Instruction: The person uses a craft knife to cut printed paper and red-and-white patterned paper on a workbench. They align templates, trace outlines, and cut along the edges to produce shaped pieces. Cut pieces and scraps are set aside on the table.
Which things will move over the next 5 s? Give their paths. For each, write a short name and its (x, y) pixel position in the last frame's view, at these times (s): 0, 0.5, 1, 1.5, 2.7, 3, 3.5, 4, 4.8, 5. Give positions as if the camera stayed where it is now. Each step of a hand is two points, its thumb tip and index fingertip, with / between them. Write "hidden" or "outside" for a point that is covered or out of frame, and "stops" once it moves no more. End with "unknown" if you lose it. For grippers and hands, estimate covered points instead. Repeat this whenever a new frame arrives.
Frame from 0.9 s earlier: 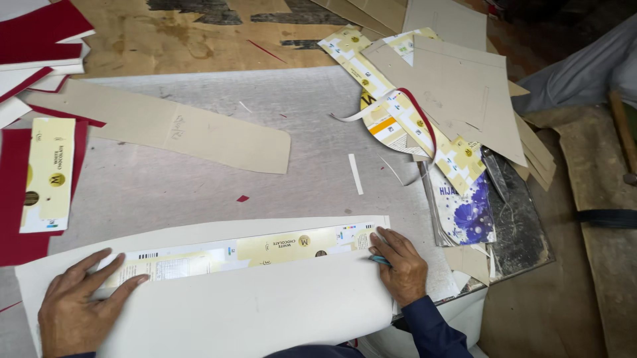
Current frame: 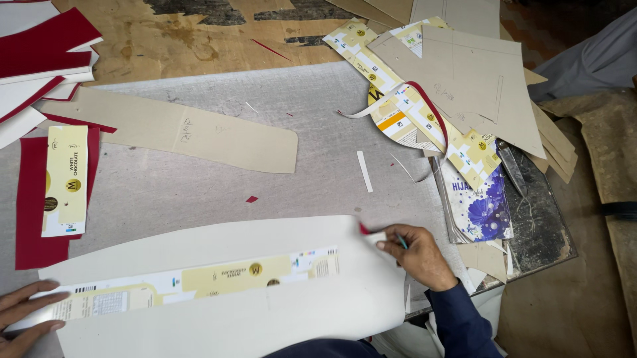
long printed chocolate-box template strip: (184, 283) (187, 290) (196, 285) (204, 279) (239, 253) (243, 253) (263, 244) (261, 243) (292, 233) (292, 233)
large white sheet with red underside: (229, 303) (222, 310) (226, 305) (233, 298) (239, 297) (230, 299) (235, 291) (234, 290) (247, 295) (247, 295)
teal craft knife: (402, 242) (376, 248) (375, 246) (401, 230) (427, 218) (384, 254) (397, 249) (395, 248) (400, 241) (402, 242)
thin red trimmed scrap: hidden hidden hidden (382, 239) (422, 246) (416, 267) (407, 305) stops
left hand: (94, 306)/(91, 281) (86, 311)/(84, 287) (77, 316)/(85, 291) (75, 315)/(91, 292) (123, 297)/(116, 279) (126, 291)/(120, 280) (152, 277)/(150, 264) (145, 277)/(145, 267) (139, 276)/(148, 249) (139, 275)/(147, 248)
right hand: (380, 241)/(377, 232) (359, 261)/(372, 237) (368, 258)/(373, 257) (391, 229)/(389, 221) (420, 221)/(415, 213) (377, 257)/(375, 235) (398, 245)/(391, 229) (394, 245)/(389, 228) (399, 239)/(392, 226) (402, 239)/(395, 226)

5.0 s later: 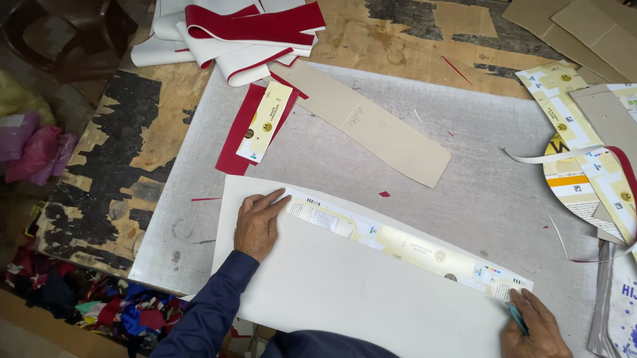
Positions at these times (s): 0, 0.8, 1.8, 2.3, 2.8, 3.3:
long printed chocolate-box template strip: (403, 246) (378, 238) (383, 239) (399, 241) (384, 234) (362, 233)
teal craft knife: (518, 318) (516, 322) (517, 321) (525, 320) (390, 203) (291, 197)
left hand: (275, 215)/(289, 198) (271, 214)/(281, 207) (282, 222)/(292, 209) (329, 275)/(328, 224) (333, 279)/(334, 226) (337, 282)/(337, 228)
right hand: (519, 316)/(516, 297) (518, 316)/(520, 299) (521, 320)/(519, 301) (525, 313)/(524, 301) (398, 216)/(391, 202) (304, 199)/(287, 198)

